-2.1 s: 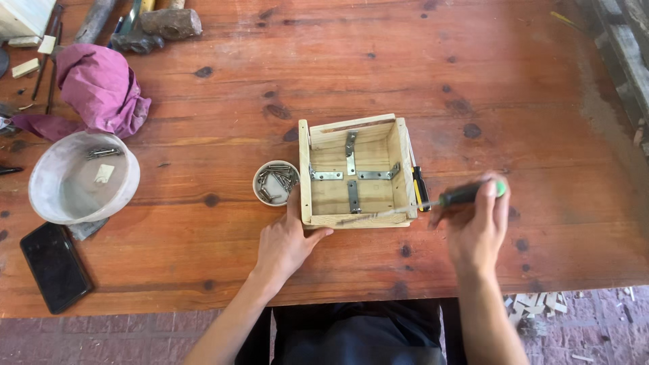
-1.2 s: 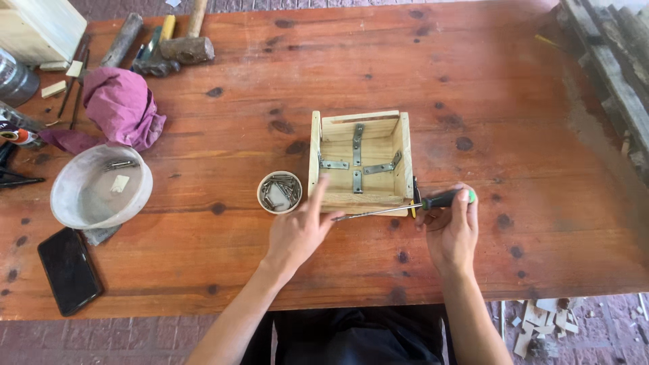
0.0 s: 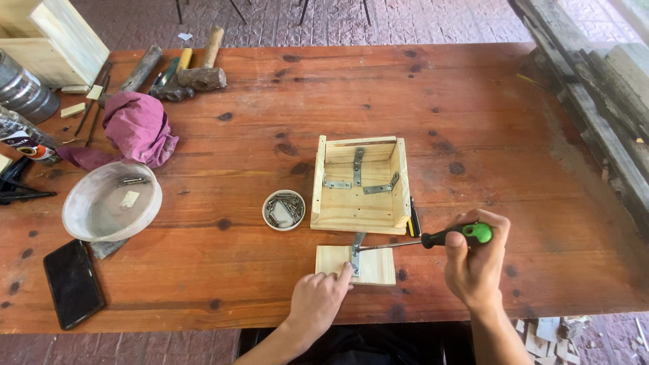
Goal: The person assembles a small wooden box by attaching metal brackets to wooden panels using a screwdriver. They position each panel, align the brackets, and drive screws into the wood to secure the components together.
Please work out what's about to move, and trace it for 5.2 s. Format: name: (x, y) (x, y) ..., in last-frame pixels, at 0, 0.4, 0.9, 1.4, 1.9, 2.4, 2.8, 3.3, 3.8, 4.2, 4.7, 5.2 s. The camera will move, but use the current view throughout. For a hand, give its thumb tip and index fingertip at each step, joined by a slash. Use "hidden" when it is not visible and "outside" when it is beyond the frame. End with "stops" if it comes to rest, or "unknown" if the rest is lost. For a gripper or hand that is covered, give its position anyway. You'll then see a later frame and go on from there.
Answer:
green and black screwdriver: (428, 240) (420, 235) (399, 213) (381, 205) (375, 202) (373, 207) (380, 204) (380, 201) (379, 199) (379, 197) (379, 209) (381, 213)
small wooden panel with two holes: (356, 266) (359, 251) (363, 252) (362, 250) (363, 249) (363, 249) (364, 250) stops
left hand: (351, 287)/(347, 265) (360, 275)/(350, 255) (370, 235)/(371, 220) (385, 230)/(384, 224) (377, 225)/(376, 225) (374, 225)/(367, 231) (376, 222)/(371, 222) (374, 231)/(373, 222) (379, 227)/(357, 217) (376, 220)/(376, 215) (372, 226)/(378, 225) (377, 231)/(380, 225)
right hand: (453, 238)/(468, 221) (425, 233)/(446, 213) (388, 211)/(403, 195) (366, 210)/(376, 194) (362, 206)/(369, 196) (358, 210)/(371, 203) (367, 209)/(372, 196) (370, 223)/(380, 218) (376, 212)/(393, 213) (413, 209)/(363, 203) (421, 213)/(365, 212) (416, 225)/(368, 220)

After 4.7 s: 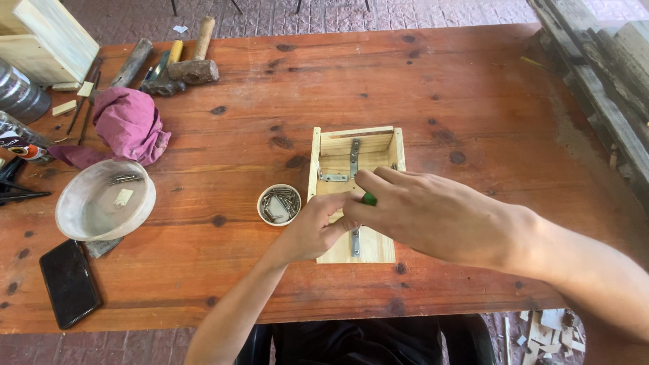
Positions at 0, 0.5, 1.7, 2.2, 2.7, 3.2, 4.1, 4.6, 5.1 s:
green and black screwdriver: (369, 200) (372, 203) hidden (427, 229) (430, 236) (428, 235) (381, 217) (375, 215) (368, 223)
left hand: (364, 218)/(371, 216) (368, 222)/(372, 216) (376, 223)/(366, 204) (349, 235)/(356, 225) (296, 224)/(293, 216) (311, 221)/(313, 214) (367, 240)/(369, 234) (362, 242)/(357, 240) (351, 242)/(356, 242)
right hand: (413, 204)/(355, 203) (408, 215)/(357, 211) (360, 218)/(370, 191) (449, 216)/(453, 210) (464, 224)/(469, 225) (455, 219)/(474, 214) (368, 219)/(377, 203) (344, 220)/(390, 212) (349, 246)/(374, 210)

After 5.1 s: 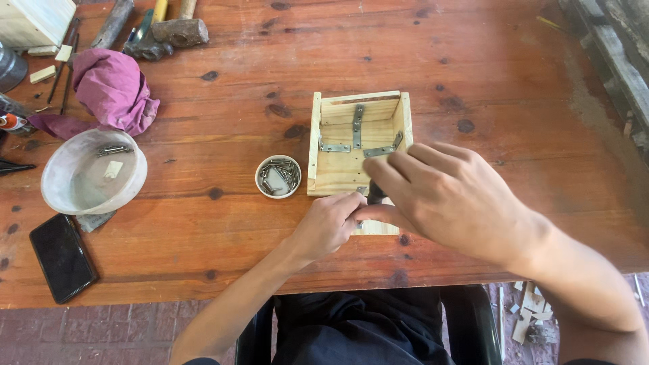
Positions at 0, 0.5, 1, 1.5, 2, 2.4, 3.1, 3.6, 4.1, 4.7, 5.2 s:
green and black screwdriver: (376, 192) (387, 188) (383, 188) (380, 187) (376, 187) (378, 188) (385, 187) (408, 181) (423, 177) (436, 195) (433, 210)
metal L-bracket: (360, 218) (360, 217) (361, 216) (359, 201) (359, 209) (361, 213) (359, 204) stops
left hand: (355, 214)/(360, 214) (380, 223)/(369, 191) (370, 213)/(368, 209) (385, 222)/(369, 188) (386, 218)/(359, 190) (384, 206)/(373, 192) (392, 213)/(370, 191) (355, 231)/(358, 216) (361, 222)/(352, 219) (284, 188)/(282, 182) (343, 210)/(346, 190)
right hand: (356, 216)/(383, 178) (356, 210)/(411, 183) (400, 212)/(359, 203) (365, 219)/(373, 194) (357, 203)/(389, 182) (373, 221)/(359, 172) (374, 207)/(393, 180) (406, 186)/(406, 164) (434, 165)/(449, 143) (461, 180)/(484, 168) (461, 192)/(475, 189)

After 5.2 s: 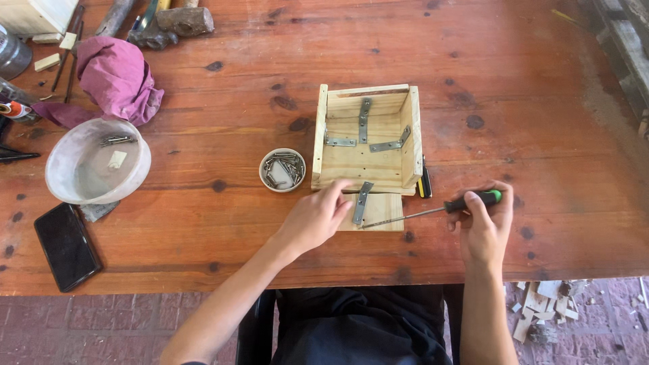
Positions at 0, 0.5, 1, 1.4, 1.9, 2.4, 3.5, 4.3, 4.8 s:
green and black screwdriver: (442, 209) (423, 209) (411, 211) (410, 211) (410, 211) (410, 211) (410, 211) (413, 210) (406, 202)
small wooden panel with two holes: (368, 212) (377, 213) (380, 212) (380, 212) (380, 212) (380, 212) (380, 212) (378, 212) (330, 227)
metal L-bracket: (361, 203) (369, 207) (350, 211) (289, 195) (307, 158) (319, 159) (310, 145) (301, 137) (301, 137)
open wooden box: (367, 140) (367, 140) (367, 140) (367, 140) (369, 137) (382, 138) (399, 137) stops
small wooden panel with attached bracket: (412, 135) (412, 135) (412, 135) (412, 135) (413, 133) (426, 133) (442, 136) stops
left hand: (350, 206)/(353, 186) (373, 199)/(373, 190) (350, 204)/(353, 196) (288, 187)/(292, 178) (315, 161)/(316, 150) (329, 160)/(326, 157) (292, 148)/(297, 145) (364, 251)/(362, 183) (305, 248)/(313, 188)
right hand: (471, 191)/(486, 189) (440, 207)/(459, 184) (432, 210)/(450, 181) (424, 215)/(432, 200) (404, 172)/(419, 139) (415, 177)/(432, 144) (421, 180)/(448, 143) (423, 219)/(424, 203) (415, 211)/(417, 197)

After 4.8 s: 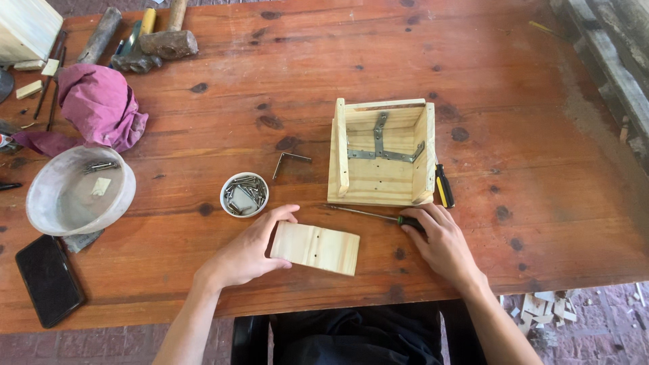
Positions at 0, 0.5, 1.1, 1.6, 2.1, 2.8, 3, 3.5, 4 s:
green and black screwdriver: (391, 219) (400, 216) (400, 216) (400, 216) (400, 216) (400, 216) (393, 216) (421, 202) (378, 189)
small wooden panel with two holes: (315, 247) (382, 249) (496, 199) (482, 190) stops
small wooden panel with attached bracket: (424, 153) (424, 153) (424, 153) (424, 153) (424, 165) (361, 228) (340, 234) (351, 232) (352, 223)
left hand: (291, 271)/(296, 209) (356, 264)/(365, 227) (392, 230)/(401, 216) (389, 228)/(394, 212) (393, 210)/(392, 191) (350, 261)/(332, 216) (325, 266)/(313, 224) (335, 258)/(333, 211) (341, 231)/(336, 203)
right hand: (401, 227)/(402, 213) (381, 283)/(388, 221) (473, 221)/(503, 196) (432, 198)/(456, 165) (399, 213)/(409, 198) (352, 299)/(339, 272) (413, 229)/(419, 204) (439, 210)/(452, 188) (375, 183)/(385, 169)

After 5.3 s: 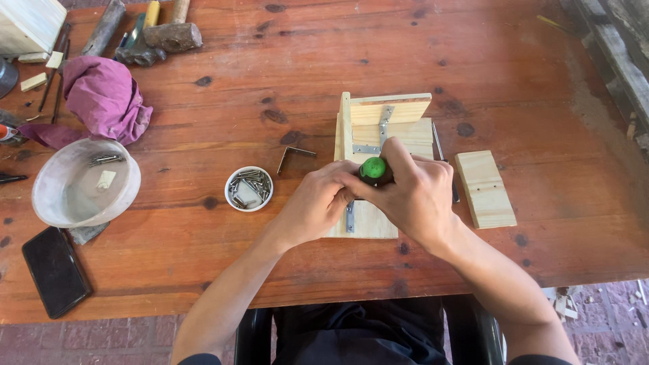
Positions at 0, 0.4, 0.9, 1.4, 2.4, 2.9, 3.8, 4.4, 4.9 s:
green and black screwdriver: (372, 172) (374, 172) (370, 175) (368, 172) (366, 164) (366, 170) (357, 171) (359, 169) (353, 172)
left hand: (364, 186)/(362, 199) (364, 187)/(362, 202) (364, 187)/(357, 197) (372, 190)/(350, 174) (371, 191)/(349, 175) (368, 190)/(357, 176) (374, 186)/(349, 178) (385, 205)/(356, 170) (369, 190)/(357, 170)
right hand: (351, 167)/(394, 178) (347, 170)/(398, 180) (351, 171)/(382, 174) (344, 171)/(369, 170) (346, 167)/(388, 161) (349, 194)/(351, 154) (335, 198)/(378, 159) (352, 184)/(367, 159) (335, 188)/(373, 162)

